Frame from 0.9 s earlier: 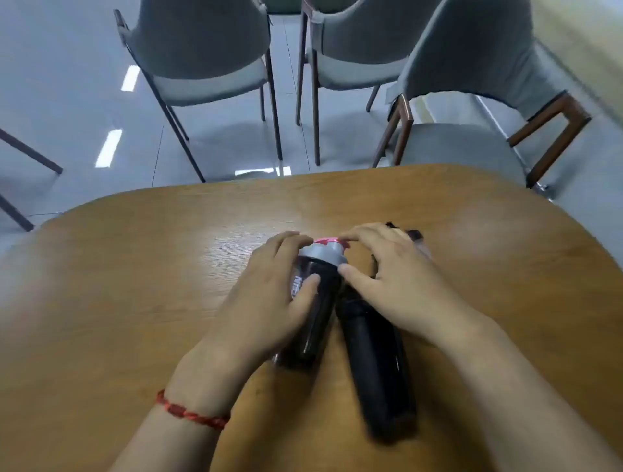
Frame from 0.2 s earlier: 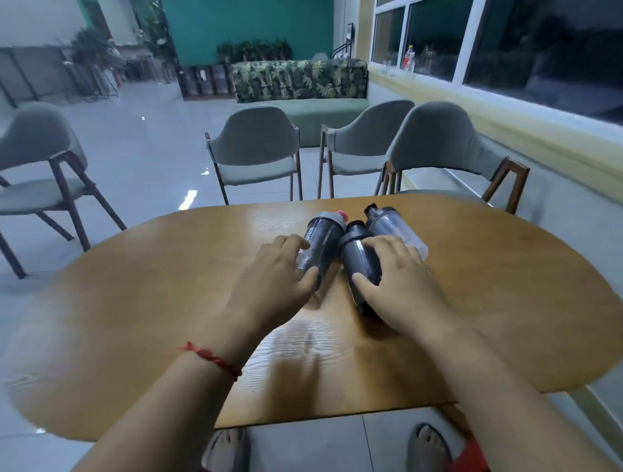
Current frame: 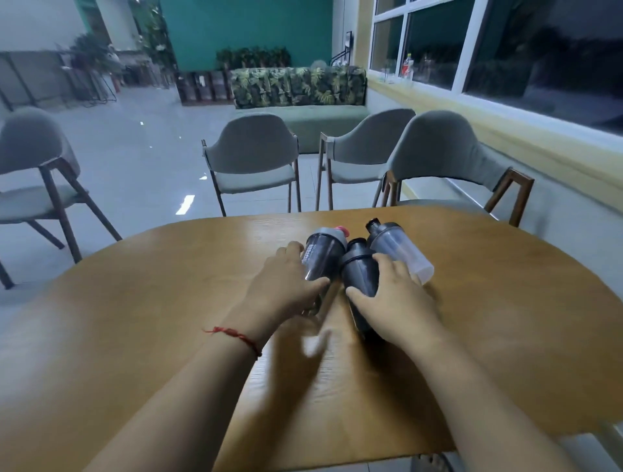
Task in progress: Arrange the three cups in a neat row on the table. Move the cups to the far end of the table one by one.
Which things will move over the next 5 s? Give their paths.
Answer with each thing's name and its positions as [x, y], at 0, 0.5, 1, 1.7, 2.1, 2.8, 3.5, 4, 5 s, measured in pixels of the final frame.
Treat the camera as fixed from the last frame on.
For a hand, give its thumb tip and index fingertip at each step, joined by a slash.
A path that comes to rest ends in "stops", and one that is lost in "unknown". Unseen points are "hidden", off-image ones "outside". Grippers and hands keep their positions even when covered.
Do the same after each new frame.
clear shaker cup with gray and pink lid: [320, 265] [286, 248] [263, 231] [264, 235] [265, 233] [261, 231] [261, 231] [262, 229] [167, 240]
black shaker cup: [362, 287] [337, 263] [336, 247] [317, 232] stops
frosted shaker cup with black lid: [401, 252] [401, 252] [401, 252] [401, 252] [401, 252] [397, 228] [374, 240] stops
left hand: [327, 281]/[303, 254] [294, 246]/[278, 242] [280, 247]/[251, 225] [277, 257]/[253, 230] [278, 259]/[253, 232] [279, 260]/[255, 236] [280, 260]/[254, 236] [278, 260]/[254, 240] [149, 307]/[131, 287]
right hand: [349, 285]/[374, 250] [321, 252]/[349, 217] [323, 247]/[362, 211] [298, 243]/[335, 211] [349, 234]/[369, 209] [383, 228]/[402, 225] [349, 258]/[388, 237] [367, 229]/[395, 211] [147, 244]/[167, 185]

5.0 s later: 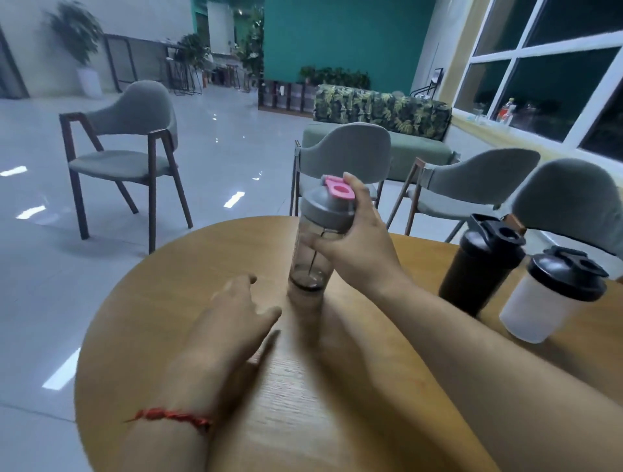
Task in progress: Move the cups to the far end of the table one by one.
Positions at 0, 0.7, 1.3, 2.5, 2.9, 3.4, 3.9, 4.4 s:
clear shaker cup with gray and pink lid: [320, 236] [266, 189] stops
black shaker cup: [481, 266] [481, 266] [481, 266] [355, 213] [305, 200] stops
left hand: [281, 308]/[256, 277] [268, 293]/[255, 275] [314, 316]/[304, 298] [284, 289]/[276, 284] [267, 286]/[258, 281] [276, 287]/[265, 279] [326, 302]/[318, 287] [339, 330]/[328, 312]
right hand: [303, 236]/[341, 174] [251, 184]/[282, 141] [283, 193]/[320, 134] [350, 211]/[365, 168] [295, 192]/[309, 156] [293, 193]/[309, 159] [351, 206]/[368, 155] [531, 257]/[540, 222]

